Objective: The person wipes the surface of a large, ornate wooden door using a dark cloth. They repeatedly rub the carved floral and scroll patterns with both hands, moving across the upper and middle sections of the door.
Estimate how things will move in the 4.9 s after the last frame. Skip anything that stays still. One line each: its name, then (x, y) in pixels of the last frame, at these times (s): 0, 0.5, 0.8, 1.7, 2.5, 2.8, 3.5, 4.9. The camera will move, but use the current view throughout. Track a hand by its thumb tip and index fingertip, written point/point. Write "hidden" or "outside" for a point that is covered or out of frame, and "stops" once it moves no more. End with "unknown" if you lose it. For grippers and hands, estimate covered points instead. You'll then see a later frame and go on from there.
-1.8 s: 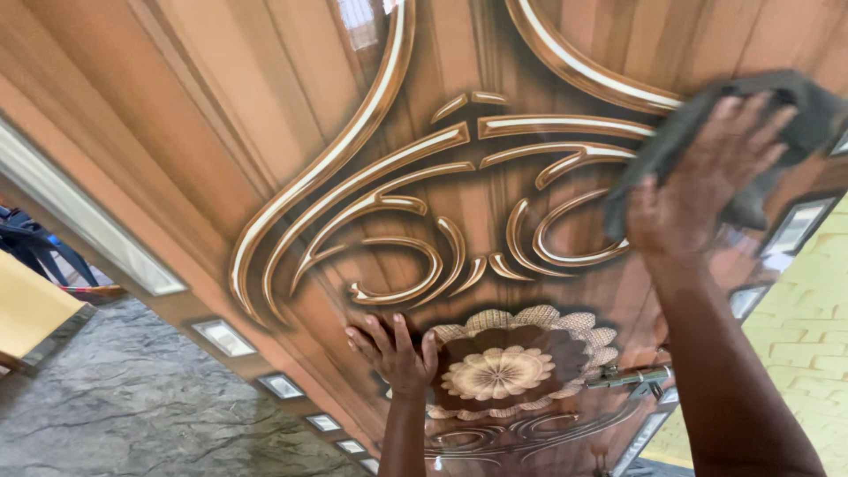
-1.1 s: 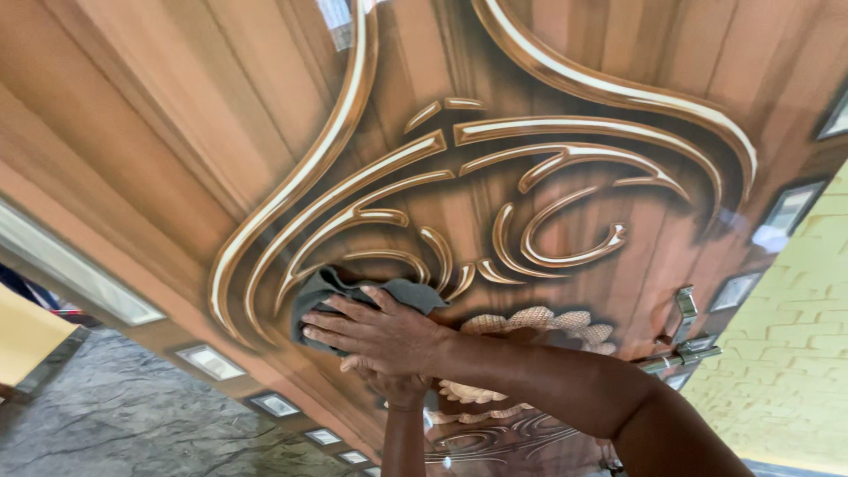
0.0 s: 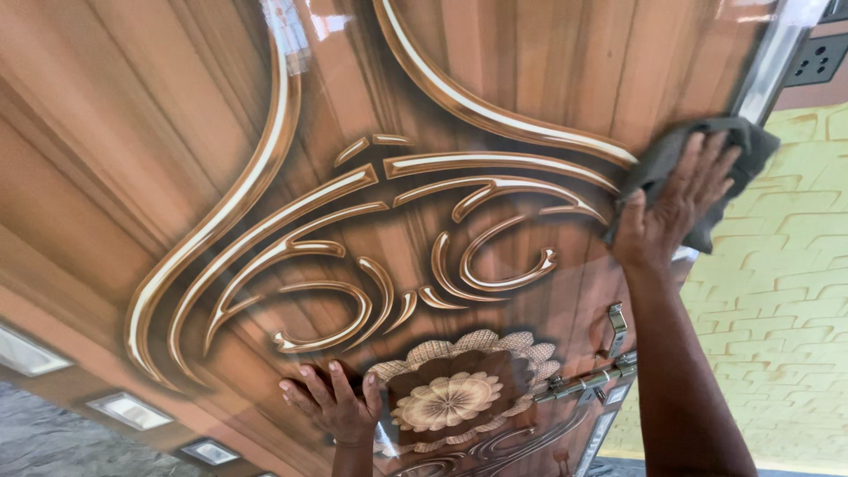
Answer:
dark grey cloth: (696, 175) (651, 255) (536, 285) (404, 340) (239, 282) (273, 381) (279, 417) (433, 326)
left hand: (369, 376)/(331, 362) (369, 377)/(332, 363) (364, 375)/(327, 363) (432, 356)/(405, 328) (310, 284)/(245, 261) (322, 370)/(279, 367) (323, 410)/(302, 417) (485, 336)/(448, 317)
right hand: (636, 191)/(697, 136) (604, 265)/(661, 230) (479, 300)/(513, 268) (452, 351)/(457, 324) (484, 318)/(507, 277) (486, 323)/(510, 283) (491, 322)/(515, 282) (491, 328)/(514, 290)

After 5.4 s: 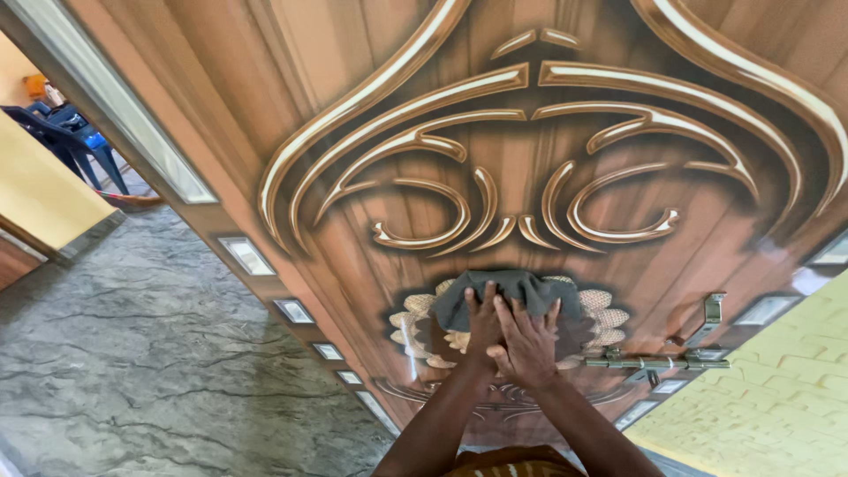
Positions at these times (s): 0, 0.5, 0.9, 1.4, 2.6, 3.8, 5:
dark grey cloth: (506, 299) (506, 232) (626, 90) (806, 171) (559, 280) outside hidden
left hand: (535, 323)/(527, 285) (474, 311)/(451, 287) (469, 299)/(448, 271) (468, 295)/(447, 268) (455, 304)/(443, 277) stops
right hand: (489, 345)/(502, 301) (453, 256)/(458, 208) (548, 126)/(589, 15) (739, 178)/(841, 126) (501, 303)/(532, 266) (836, 95)/outside unknown

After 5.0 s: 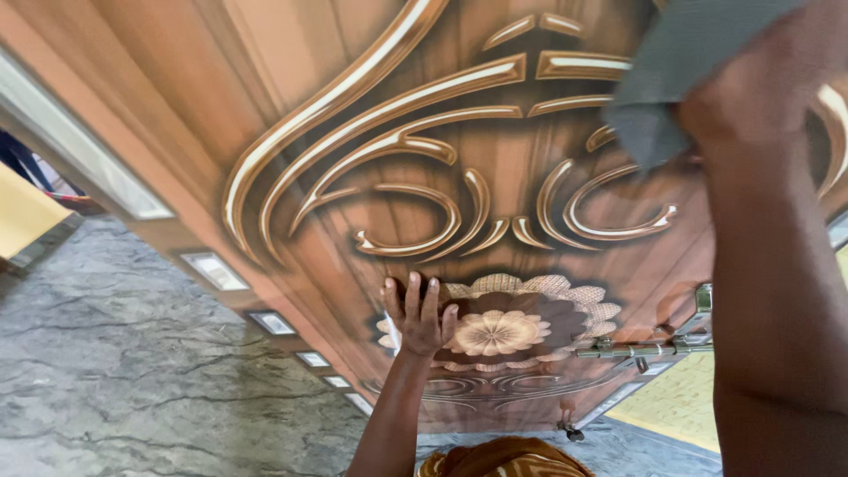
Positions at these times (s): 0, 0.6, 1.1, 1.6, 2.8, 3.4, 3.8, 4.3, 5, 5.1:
dark grey cloth: hidden (411, 131) (399, 247) (427, 294) (210, 228) (384, 110) (561, 178) (502, 286) (384, 303) (369, 288)
left hand: (452, 306)/(434, 281) (440, 310)/(426, 284) (445, 304)/(412, 275) (456, 313)/(427, 285) (254, 217)/(204, 206) (466, 139)/(362, 44) (598, 221)/(603, 169) (533, 309)/(520, 292) (405, 314)/(396, 303) (399, 294)/(376, 277)

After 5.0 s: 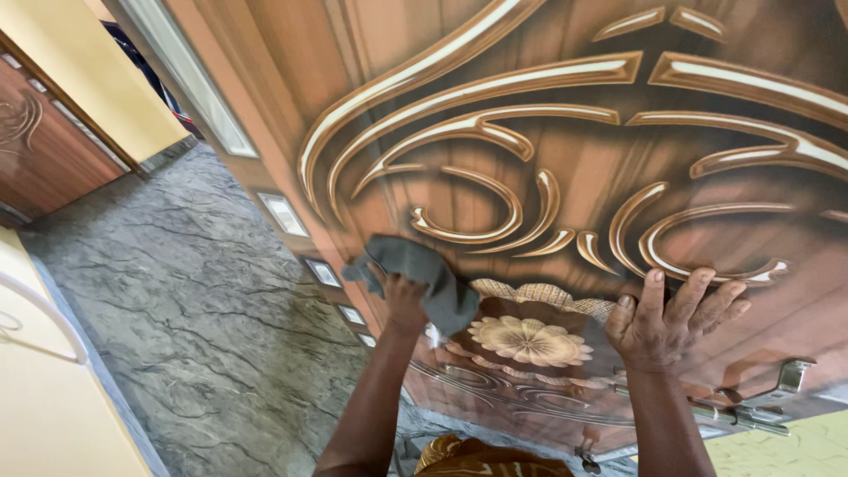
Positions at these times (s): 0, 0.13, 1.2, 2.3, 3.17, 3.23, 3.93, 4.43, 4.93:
dark grey cloth: (417, 278) (406, 260) (608, 254) (846, 251) (412, 234) (402, 248) (625, 114) outside outside
left hand: (434, 295)/(428, 282) (433, 273)/(414, 251) (652, 283)/(645, 248) (462, 285)/(428, 253) (456, 313)/(417, 287) (455, 312)/(416, 286) (450, 289)/(424, 255) stops
right hand: (626, 301)/(653, 268) (628, 299)/(653, 267) (632, 332)/(668, 307) (847, 247)/outside (419, 264)/(373, 251) (404, 273)/(362, 258) (543, 128)/(594, 46) outside outside

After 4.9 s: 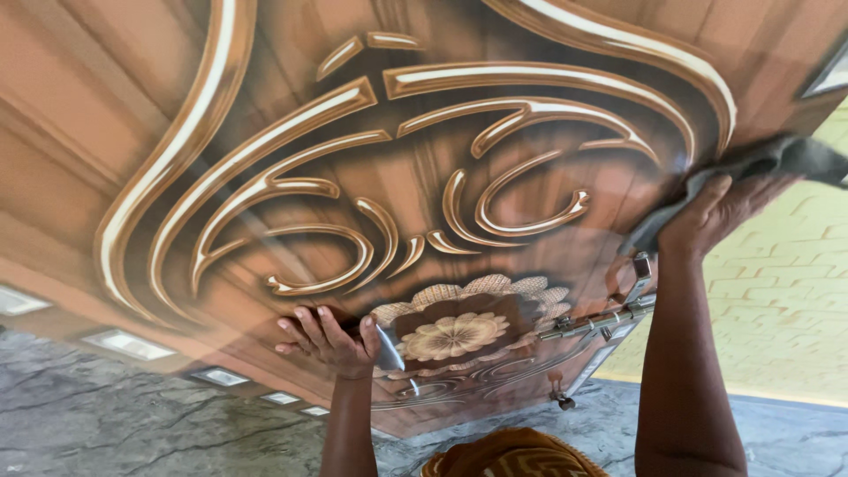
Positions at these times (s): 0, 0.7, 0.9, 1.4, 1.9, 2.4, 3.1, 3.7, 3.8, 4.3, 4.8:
dark grey cloth: (735, 179) (594, 236) (523, 261) (367, 317) (342, 182) (648, 99) (717, 185) (459, 70) (384, 107) (308, 278) (338, 317)
left hand: (366, 321)/(322, 308) (364, 319)/(321, 310) (359, 330)/(321, 311) (338, 371)/(287, 355) (343, 337)/(314, 322) (348, 330)/(317, 318) (348, 328)/(316, 319) (339, 331)/(311, 318) (333, 337)/(306, 321) (339, 337)/(304, 318) (357, 334)/(336, 314)
right hand: (723, 184)/(787, 170) (549, 238)/(599, 213) (463, 285)/(499, 289) (370, 359)/(335, 336) (294, 252)/(265, 191) (622, 115)/(673, 38) (719, 163)/(766, 147) (352, 137)/(402, 60) (291, 181)/(314, 99) (309, 316)/(266, 315) (388, 334)/(374, 315)

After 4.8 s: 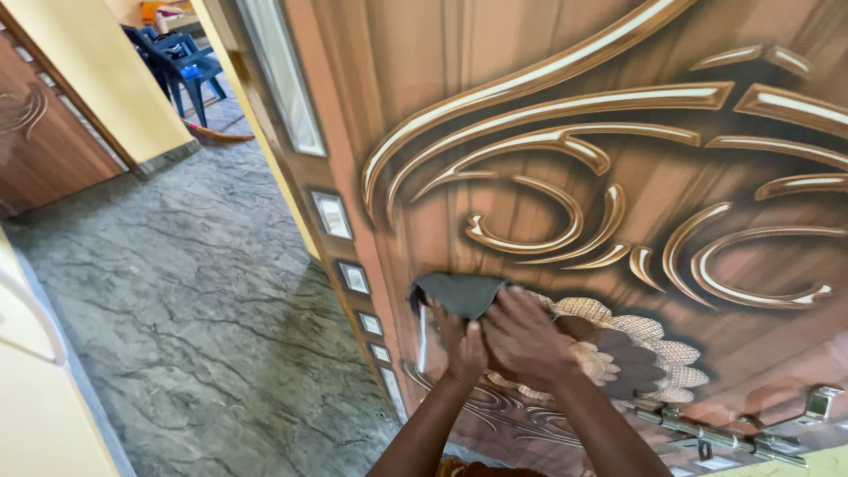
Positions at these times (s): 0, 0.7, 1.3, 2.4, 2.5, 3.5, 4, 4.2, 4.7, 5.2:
dark grey cloth: (461, 297) (412, 288) (337, 182) outside outside (546, 311) (391, 297) (353, 294) (372, 199) (530, 138)
left hand: (477, 321)/(464, 293) (443, 289)/(404, 274) (377, 185)/(327, 159) outside outside (582, 322)/(562, 293) (425, 292)/(380, 289) (389, 287)/(345, 278) (426, 222)/(377, 187) (610, 176)/(548, 101)
right hand: (495, 337)/(489, 313) (673, 318)/(748, 295) (680, 326)/(755, 298) outside outside unknown

